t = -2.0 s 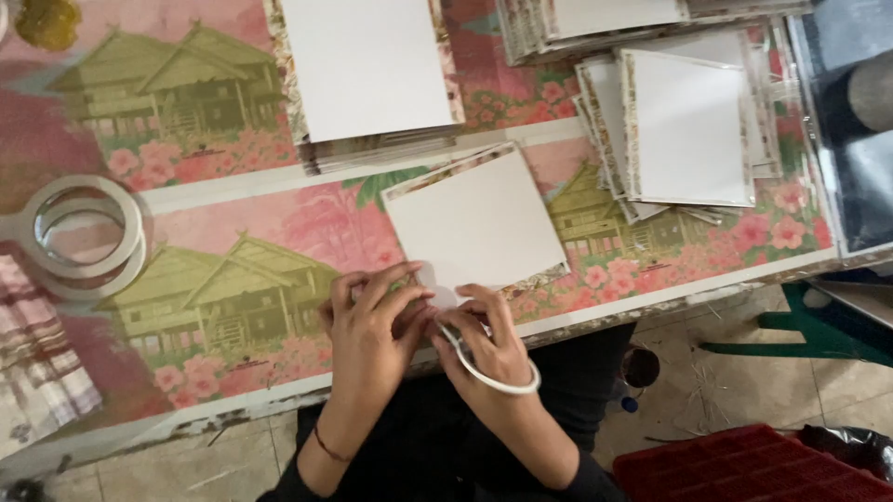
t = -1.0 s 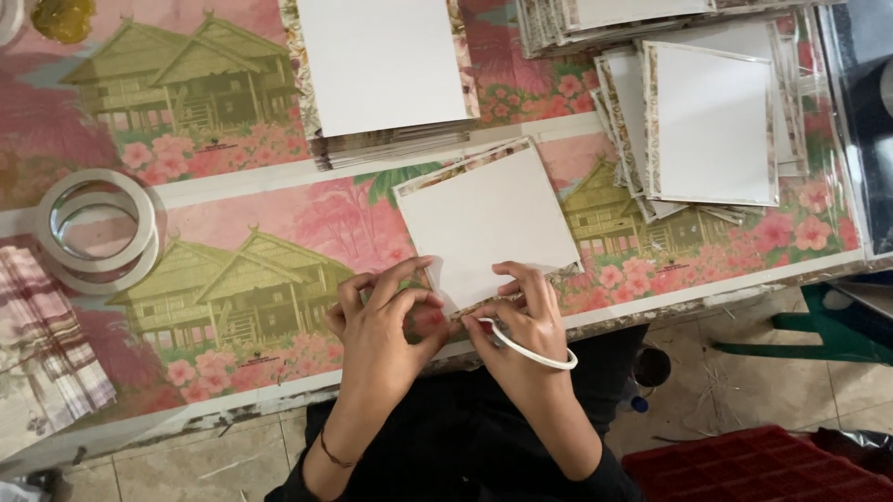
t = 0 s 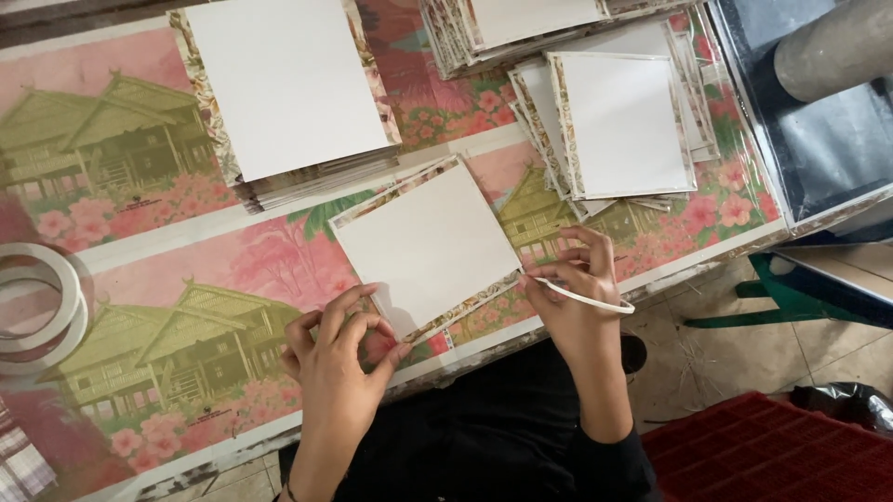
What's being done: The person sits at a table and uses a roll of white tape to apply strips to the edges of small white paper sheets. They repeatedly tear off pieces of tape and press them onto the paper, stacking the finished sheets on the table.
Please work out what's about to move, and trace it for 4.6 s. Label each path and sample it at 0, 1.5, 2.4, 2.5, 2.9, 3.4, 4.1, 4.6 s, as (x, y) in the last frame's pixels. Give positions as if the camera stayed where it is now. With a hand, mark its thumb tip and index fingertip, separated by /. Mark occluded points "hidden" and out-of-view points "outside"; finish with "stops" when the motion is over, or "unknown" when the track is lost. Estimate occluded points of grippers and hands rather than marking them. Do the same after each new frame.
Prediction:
thin white tape roll: (585, 296) (585, 409) (689, 261) (673, 283) (693, 297) (635, 131) (450, 387) (421, 392)
white sheet with floral edges: (427, 251) (403, 257) (636, 126) (625, 130) (625, 130) (608, 136) stops
white sheet with floral edges: (286, 84) (286, 84) (286, 87) (286, 84) (347, 209) (384, 277) (380, 288) (379, 285)
left hand: (410, 352)/(390, 339) (476, 310)/(454, 248) (339, 200)/(302, 123) (329, 194)/(295, 112) (339, 290)/(361, 264) (394, 357)/(402, 329) (341, 366)/(328, 360) (342, 373)/(334, 362)
right hand: (524, 278)/(530, 280) (528, 359)/(526, 355) (643, 214)/(678, 193) (617, 226)/(661, 209) (651, 230)/(697, 215) (591, 99)/(620, 79) (378, 375)/(380, 374) (356, 382)/(358, 383)

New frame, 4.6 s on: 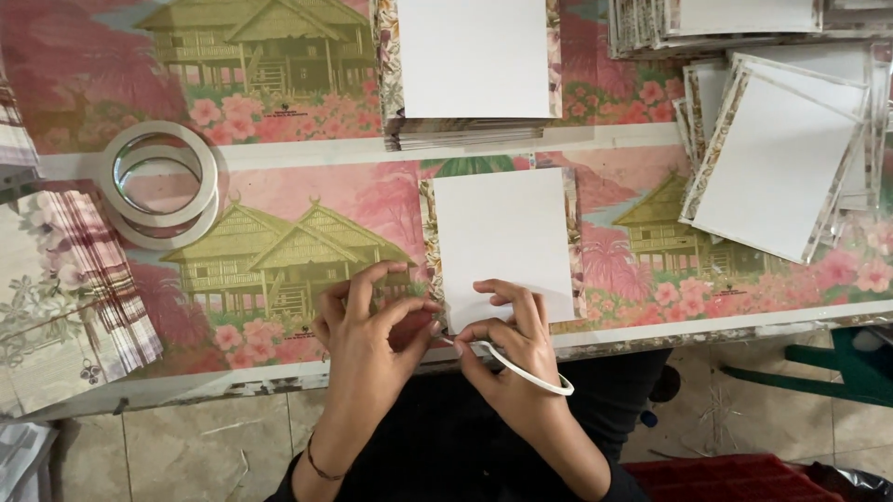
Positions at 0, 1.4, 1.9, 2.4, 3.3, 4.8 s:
thin white tape roll: (526, 368) (659, 348) (644, 353) (595, 421) (586, 402) (587, 373)
white sheet with floral edges: (502, 251) (496, 249) (497, 250) (565, 294) (568, 258) (568, 259)
left hand: (438, 327)/(436, 315) (440, 334)/(434, 322) (442, 334)/(431, 320) (506, 344)/(502, 336) (500, 333)/(503, 288) (511, 342)/(499, 333)
right hand: (460, 341)/(463, 343) (593, 311)/(599, 311) (587, 314)/(595, 317) (539, 392)/(545, 393) (531, 354)/(531, 335) (526, 332)/(539, 340)

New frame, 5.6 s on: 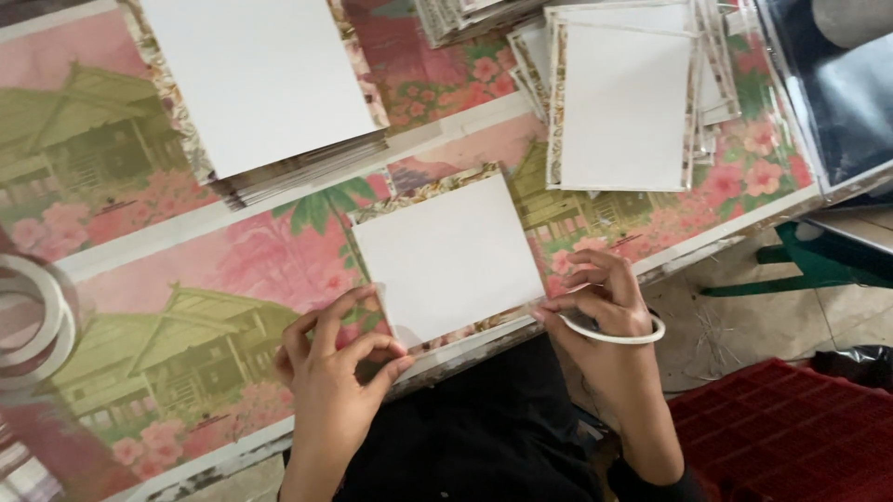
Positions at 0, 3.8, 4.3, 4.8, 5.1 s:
thin white tape roll: (611, 326) hidden (618, 419) (601, 317) (598, 312)
white sheet with floral edges: (448, 259) (425, 256) stops
left hand: (414, 362)/(402, 360) (405, 352)/(414, 312) (402, 364)/(397, 355) stops

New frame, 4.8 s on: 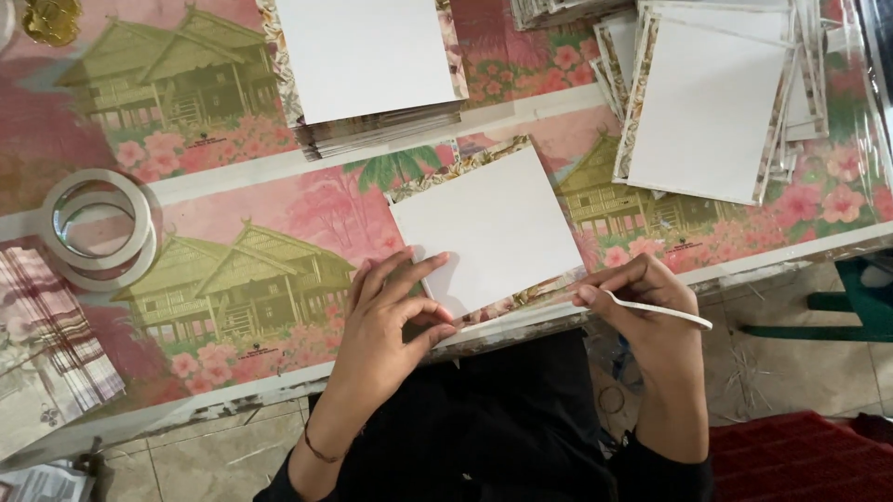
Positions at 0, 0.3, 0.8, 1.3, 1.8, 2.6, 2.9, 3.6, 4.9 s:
thin white tape roll: (659, 311) (654, 307) (662, 312) (656, 303) (641, 310) (549, 370) (500, 370) (518, 394) (594, 295)
white sheet with floral edges: (488, 231) (487, 232) (487, 232) (486, 234) (486, 234) (480, 237) (457, 228) stops
left hand: (462, 332)/(447, 321) (460, 335)/(448, 321) (450, 338)/(441, 314) (446, 339)/(435, 307) (446, 335)/(428, 299) (472, 310)/(450, 288) (425, 304)/(418, 286) (435, 324)/(422, 289) (447, 334)/(409, 305)
right hand: (579, 287)/(602, 290) (580, 277)/(600, 282) (576, 282)/(597, 282) (588, 275)/(594, 274) (588, 279)/(593, 283) (491, 345)/(492, 339) (440, 338)/(430, 324) (460, 351)/(455, 328) (516, 290)/(523, 283)

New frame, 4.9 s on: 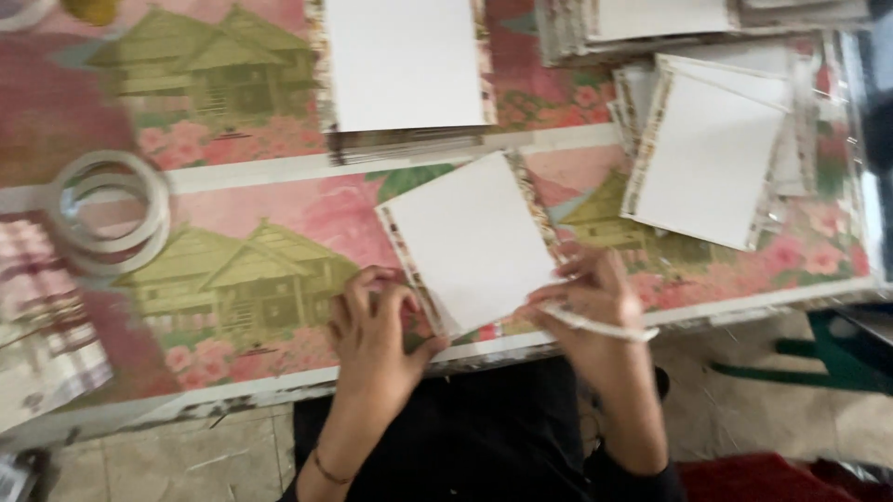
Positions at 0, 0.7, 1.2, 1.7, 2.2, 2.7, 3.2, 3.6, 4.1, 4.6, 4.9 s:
thin white tape roll: (599, 322) (631, 296) (537, 380) (499, 387) (514, 369) (527, 368) (644, 328) (621, 327) (558, 365) (586, 385) (629, 413)
white sheet with floral edges: (472, 244) (468, 248) (477, 258) (484, 247) (483, 246) (484, 243) (480, 250) (480, 250) (441, 245) stops
left hand: (448, 349)/(415, 316) (444, 350)/(407, 315) (387, 285)/(354, 246) (439, 328)/(431, 302) (434, 340)/(430, 310) (452, 340)/(438, 332) (442, 345)/(429, 335) (436, 341)/(422, 324) (474, 323)/(472, 298) (510, 328)/(490, 288) (510, 331)/(493, 268)
right hand: (524, 311)/(531, 304) (569, 277)/(576, 276) (482, 355)/(488, 356) (439, 364)/(436, 327) (456, 334)/(459, 337) (461, 334)/(459, 327) (577, 294)/(585, 290) (573, 296)/(577, 293) (509, 328)/(510, 329) (530, 349)/(536, 344) (578, 370)/(584, 354)

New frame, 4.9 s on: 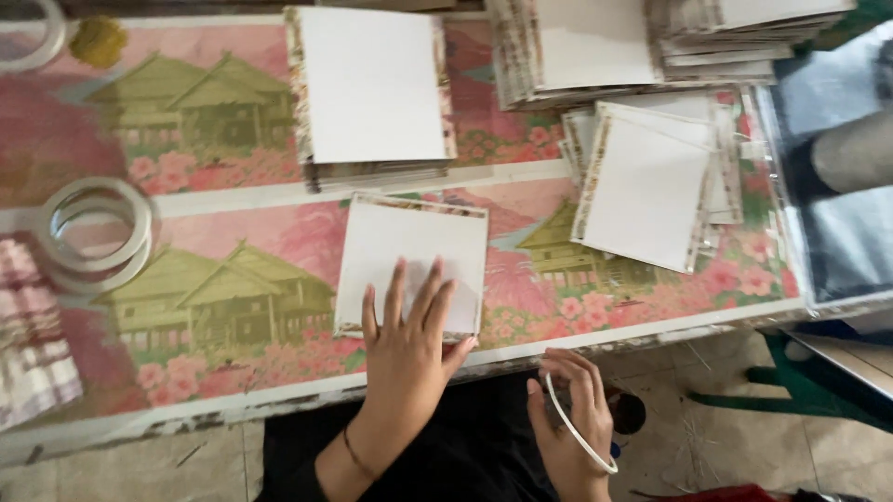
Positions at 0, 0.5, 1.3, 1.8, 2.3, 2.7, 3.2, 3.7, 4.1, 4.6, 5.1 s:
thin white tape roll: (579, 423) (654, 411) (493, 400) (539, 381) (453, 389) (447, 386) (514, 376) (575, 359) (567, 353) (518, 400) (461, 396)
white sheet with floral edges: (412, 269) (546, 329) (637, 168) stops
white sheet with floral edges: (371, 85) (371, 85) (369, 106) (422, 287) (423, 283) (423, 281) (427, 283) (426, 284) (424, 284) (452, 280) (451, 269)
left hand: (473, 348)/(455, 287) (486, 406)/(487, 353) (357, 187)/(361, 137) (415, 365)/(409, 335) (373, 359)/(367, 349) (372, 360)/(367, 347) (383, 368)/(368, 352) (380, 370)/(366, 354) (380, 373)/(366, 353) (416, 341)/(387, 296) (408, 348)/(400, 324)
right hand: (533, 382)/(539, 368) (603, 369)/(645, 340) (435, 371)/(446, 342) (480, 348)/(479, 341) (393, 369)/(395, 370) (390, 363)/(393, 366) (449, 354)/(454, 346) (513, 331)/(519, 329) (510, 329)/(515, 326) (468, 384)/(470, 380) (409, 382)/(404, 353)

